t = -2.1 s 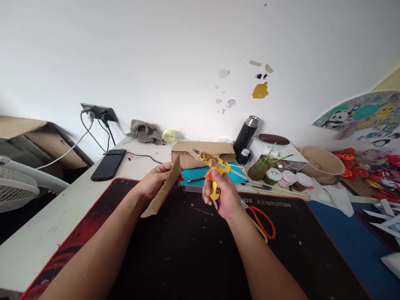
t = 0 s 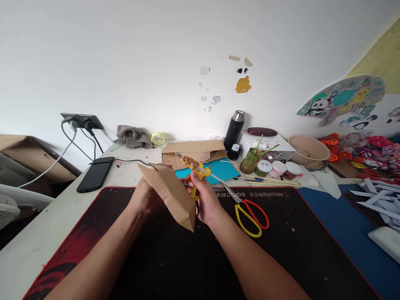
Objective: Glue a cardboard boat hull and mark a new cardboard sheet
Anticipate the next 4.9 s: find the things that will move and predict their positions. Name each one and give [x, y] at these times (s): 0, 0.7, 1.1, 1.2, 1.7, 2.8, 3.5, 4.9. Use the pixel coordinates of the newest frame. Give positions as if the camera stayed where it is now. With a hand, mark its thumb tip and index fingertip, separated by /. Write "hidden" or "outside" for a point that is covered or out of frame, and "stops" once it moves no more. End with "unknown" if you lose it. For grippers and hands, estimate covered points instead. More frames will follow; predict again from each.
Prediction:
brown cardboard boat hull: [172, 194] [177, 190] [188, 177] [187, 179] [183, 185] [185, 186] [186, 187] [180, 193]
yellow hot glue gun: [196, 169] [199, 167] [210, 160] [208, 161] [200, 167] [201, 165] [201, 165] [195, 170]
left hand: [170, 169]/[168, 166] [171, 170]/[171, 168] [161, 160]/[161, 169] [162, 160]/[164, 169] [167, 162]/[164, 176] [172, 167]/[168, 175] [171, 170]/[169, 175] [157, 170]/[156, 172]
right hand: [189, 172]/[188, 179] [188, 175]/[191, 176] [196, 169]/[200, 168] [195, 170]/[198, 169] [185, 178]/[187, 177] [186, 176]/[188, 175] [186, 175]/[189, 174] [182, 179]/[186, 179]

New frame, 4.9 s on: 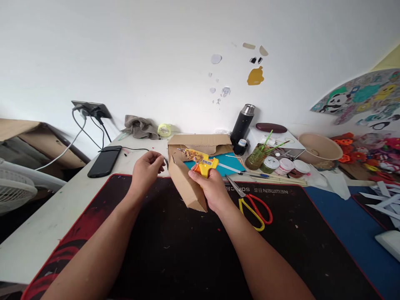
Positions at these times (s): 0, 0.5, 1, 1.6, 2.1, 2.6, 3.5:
brown cardboard boat hull: [186, 183] [192, 177] [183, 175] [168, 147] [173, 148] [174, 151] [162, 148]
yellow hot glue gun: [202, 162] [214, 156] [207, 158] [210, 155] [204, 157] [203, 160] [205, 165]
left hand: [164, 160]/[162, 162] [156, 150]/[156, 149] [174, 161]/[178, 163] [164, 155]/[164, 159] [169, 159]/[168, 161] [170, 159]/[171, 159] [167, 161]/[171, 153]
right hand: [189, 170]/[192, 170] [202, 161]/[205, 164] [195, 165]/[197, 166] [212, 154]/[201, 163] [200, 160]/[196, 174] [196, 162]/[202, 186] [197, 166]/[200, 185]

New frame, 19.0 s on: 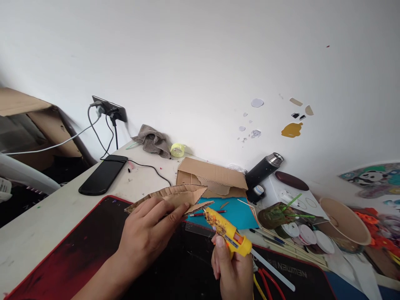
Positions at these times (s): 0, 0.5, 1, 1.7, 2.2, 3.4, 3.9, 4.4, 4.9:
brown cardboard boat hull: [172, 197] [163, 186] [166, 183] [169, 186] [170, 186] [171, 185] [170, 186] [167, 184] [166, 182]
yellow hot glue gun: hidden [234, 225] [223, 229] [217, 228] stops
left hand: [179, 213]/[189, 204] [169, 202]/[183, 198] [174, 200]/[189, 199] [180, 206]/[194, 205] [183, 207]/[196, 205] [182, 207]/[195, 205] [181, 207]/[198, 205] [179, 204]/[194, 204] [175, 201]/[190, 202]

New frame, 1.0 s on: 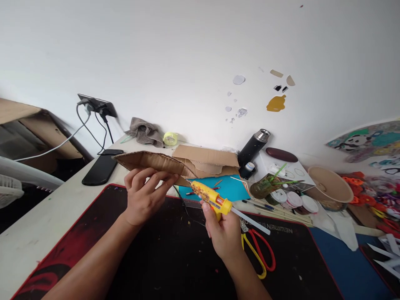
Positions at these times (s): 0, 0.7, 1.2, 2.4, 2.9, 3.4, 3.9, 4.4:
left hand: [166, 179]/[178, 176] [172, 183]/[183, 181] [174, 183]/[185, 181] [174, 183]/[184, 181] [173, 184]/[187, 180] [171, 182]/[183, 180] [168, 180]/[180, 179] [167, 179]/[180, 176]

